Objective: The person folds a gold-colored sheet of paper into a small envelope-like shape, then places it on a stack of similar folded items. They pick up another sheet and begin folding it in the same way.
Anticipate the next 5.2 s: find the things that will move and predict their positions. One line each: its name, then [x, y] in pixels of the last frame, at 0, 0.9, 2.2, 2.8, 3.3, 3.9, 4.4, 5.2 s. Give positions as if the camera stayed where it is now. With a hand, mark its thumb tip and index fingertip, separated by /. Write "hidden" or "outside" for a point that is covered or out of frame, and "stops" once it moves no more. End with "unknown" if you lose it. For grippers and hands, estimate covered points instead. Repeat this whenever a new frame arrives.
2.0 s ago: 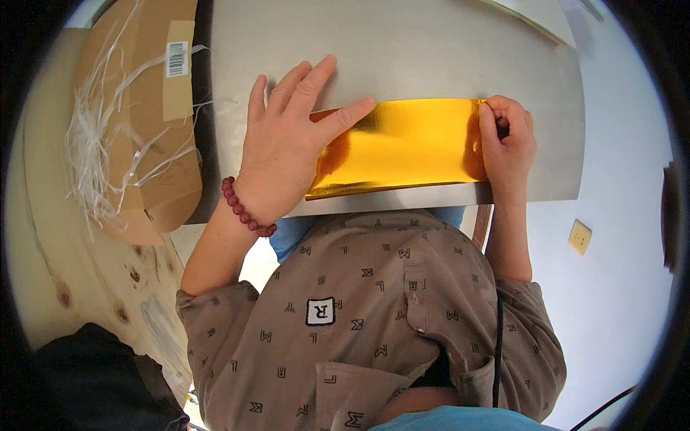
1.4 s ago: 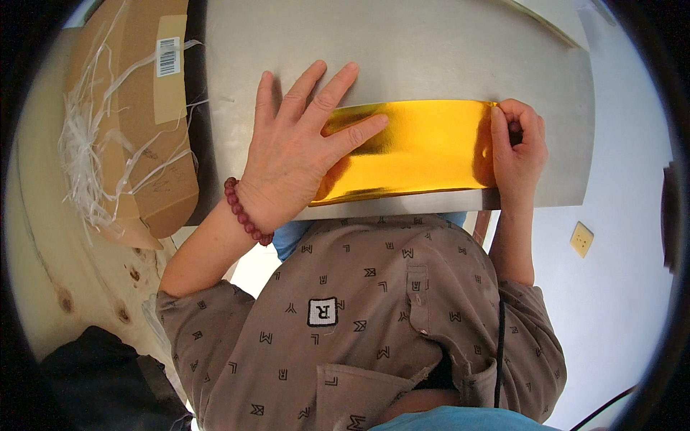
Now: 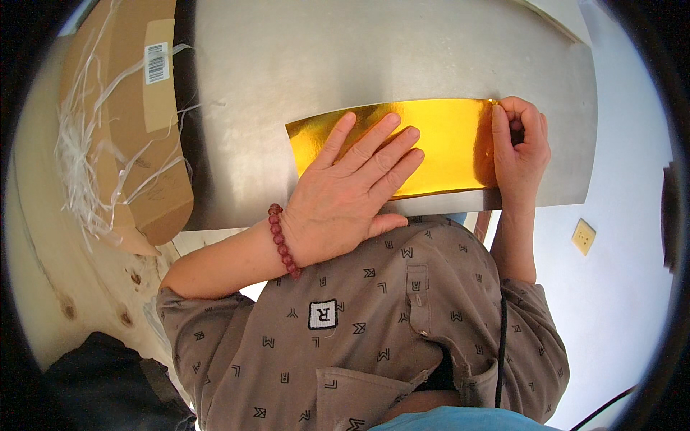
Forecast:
gold foil paper sheet: [397, 149] [411, 150] [492, 249] [472, 250] [439, 197] [421, 193] [412, 171] [393, 135]
left hand: [392, 222]/[421, 153] [384, 215]/[412, 150] [474, 234]/[505, 238] [478, 218]/[500, 223] [356, 172]/[345, 162] [331, 186]/[324, 171] [318, 151]/[316, 143] [334, 114]/[344, 80]
right hand: [497, 111]/[500, 109] [503, 119]/[508, 115] [509, 214]/[524, 225] [509, 206]/[528, 225] [574, 182]/[586, 181] [587, 161]/[593, 151] [562, 136]/[564, 127] [479, 98]/[482, 92]

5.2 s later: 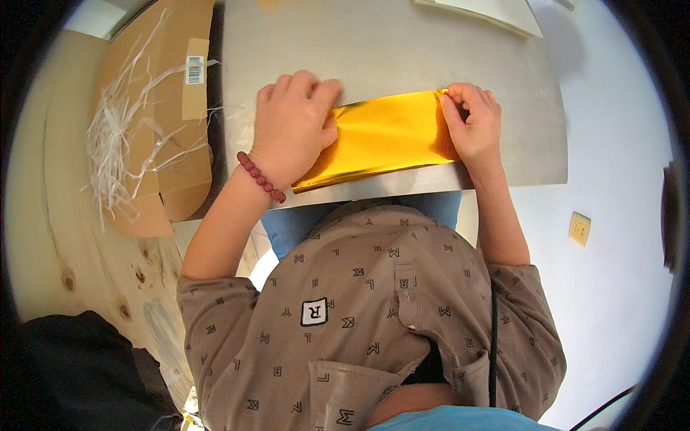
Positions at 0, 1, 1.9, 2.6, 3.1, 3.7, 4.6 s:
gold foil paper sheet: [377, 136] [381, 127] [381, 130] [380, 133] [363, 133] [369, 134] [380, 146]
left hand: [329, 121]/[336, 93] [390, 153]/[372, 108] [381, 165]/[372, 103] [384, 160]/[374, 102] [427, 214]/[423, 148] [366, 229]/[367, 167] [357, 183]/[371, 137]
right hand: [445, 99]/[448, 93] [408, 147]/[443, 93] [445, 154]/[461, 96] [408, 133]/[398, 101] [416, 128]/[401, 94] [425, 125]/[402, 96] [431, 130]/[409, 108]

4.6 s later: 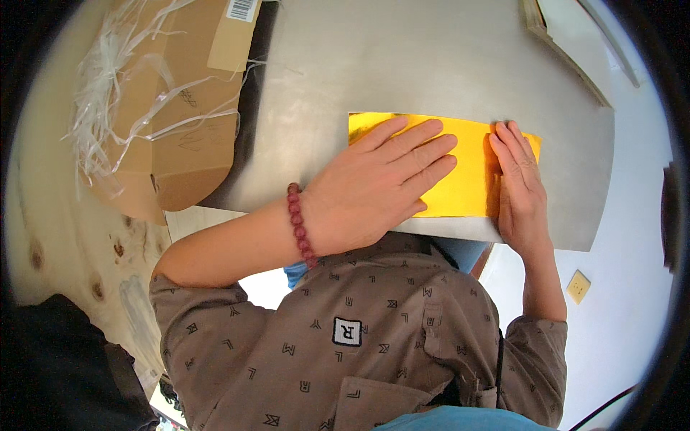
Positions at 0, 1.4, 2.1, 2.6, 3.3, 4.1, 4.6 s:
gold foil paper sheet: [451, 170] [460, 160] [455, 155] [453, 155] [473, 160] [480, 149] [472, 147]
left hand: [415, 207]/[451, 161] [360, 180]/[388, 127] [357, 178]/[383, 124] [365, 179]/[392, 127] [379, 206]/[391, 164] [405, 249]/[425, 187] [405, 243]/[421, 185]
right hand: [502, 169]/[491, 137] [363, 255]/[375, 207] [494, 226]/[511, 199] [401, 231]/[407, 196] [429, 216]/[439, 205] [459, 162]/[462, 155] [462, 159]/[466, 153]

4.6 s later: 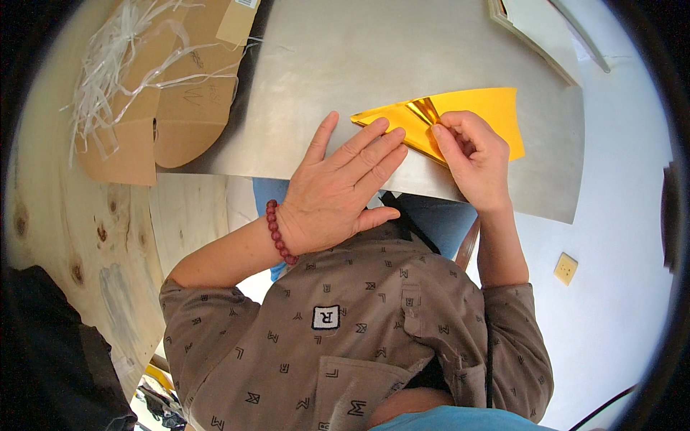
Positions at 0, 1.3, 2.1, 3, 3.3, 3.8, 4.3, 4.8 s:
gold foil paper sheet: [444, 116] [446, 122] [453, 119] [465, 114] [469, 114] [469, 114] [467, 124] [460, 123]
left hand: [389, 211]/[400, 151] [379, 221]/[399, 146] [374, 216]/[390, 145] [376, 203]/[382, 131] [383, 197]/[382, 130] [384, 188]/[382, 127] [376, 172]/[381, 123] [392, 183]/[392, 127]
right hand: [436, 130]/[440, 125] [447, 135]/[449, 131] [441, 135]/[446, 129] [438, 132]/[437, 112] [437, 129]/[435, 109] [435, 122]/[435, 107] [338, 178]/[377, 105] [406, 211]/[439, 156]

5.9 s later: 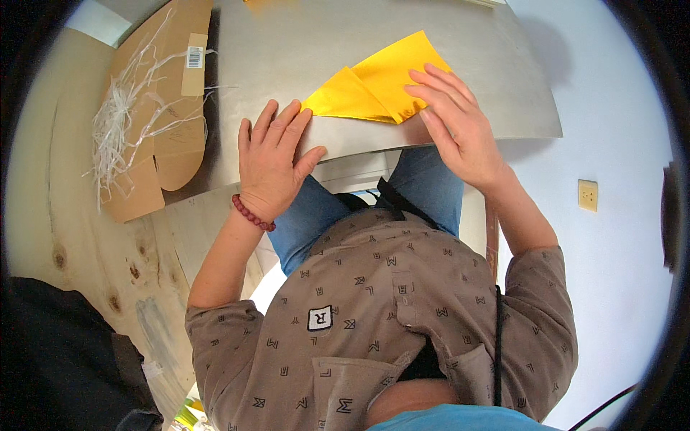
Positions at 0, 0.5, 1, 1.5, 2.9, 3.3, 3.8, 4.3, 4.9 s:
gold foil paper sheet: [383, 86] [383, 85] [378, 87] [385, 84] [376, 113] [381, 101] [383, 103] [373, 90] [366, 98]
left hand: [322, 150]/[306, 111] [321, 149]/[307, 112] [322, 150]/[308, 114] [321, 151]/[309, 112] [410, 175]/[397, 145] [379, 70]/[379, 54] [385, 82]/[380, 56] [347, 123]/[351, 94] [346, 158]/[345, 136]
right hand: [426, 117]/[412, 91] [408, 124]/[399, 107] [398, 126]/[393, 102] [382, 166]/[377, 125] [397, 84]/[393, 72] [390, 64]/[392, 56] [394, 79]/[391, 65] [386, 108]/[387, 74] [381, 117]/[379, 92]

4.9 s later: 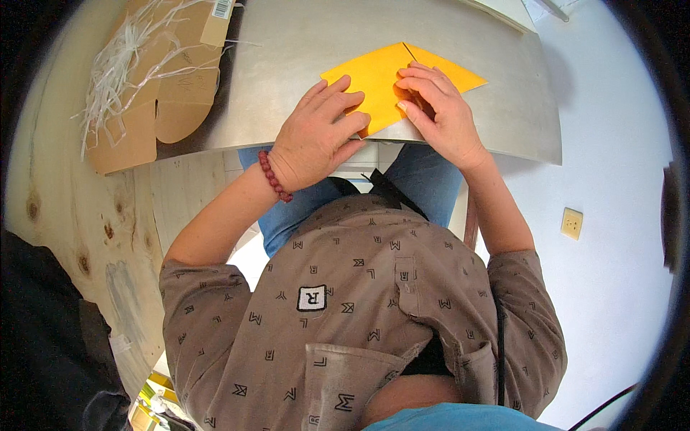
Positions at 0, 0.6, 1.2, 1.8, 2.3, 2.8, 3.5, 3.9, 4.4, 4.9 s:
gold foil paper sheet: [390, 86] [400, 70] [406, 67] stops
left hand: [357, 142]/[362, 119] [363, 92]/[347, 97] [346, 85]/[341, 70] [378, 66]/[369, 47] [376, 65]/[374, 67] [378, 67]/[376, 68] [378, 72]/[373, 79] [381, 77]/[376, 80] [376, 82]/[371, 84] [373, 69]/[371, 73]
right hand: [400, 109]/[403, 84] [391, 100]/[399, 98] [401, 81]/[410, 86] [397, 85]/[405, 88] [398, 89]/[400, 83] [394, 88]/[398, 86] [392, 91]/[396, 89] stops

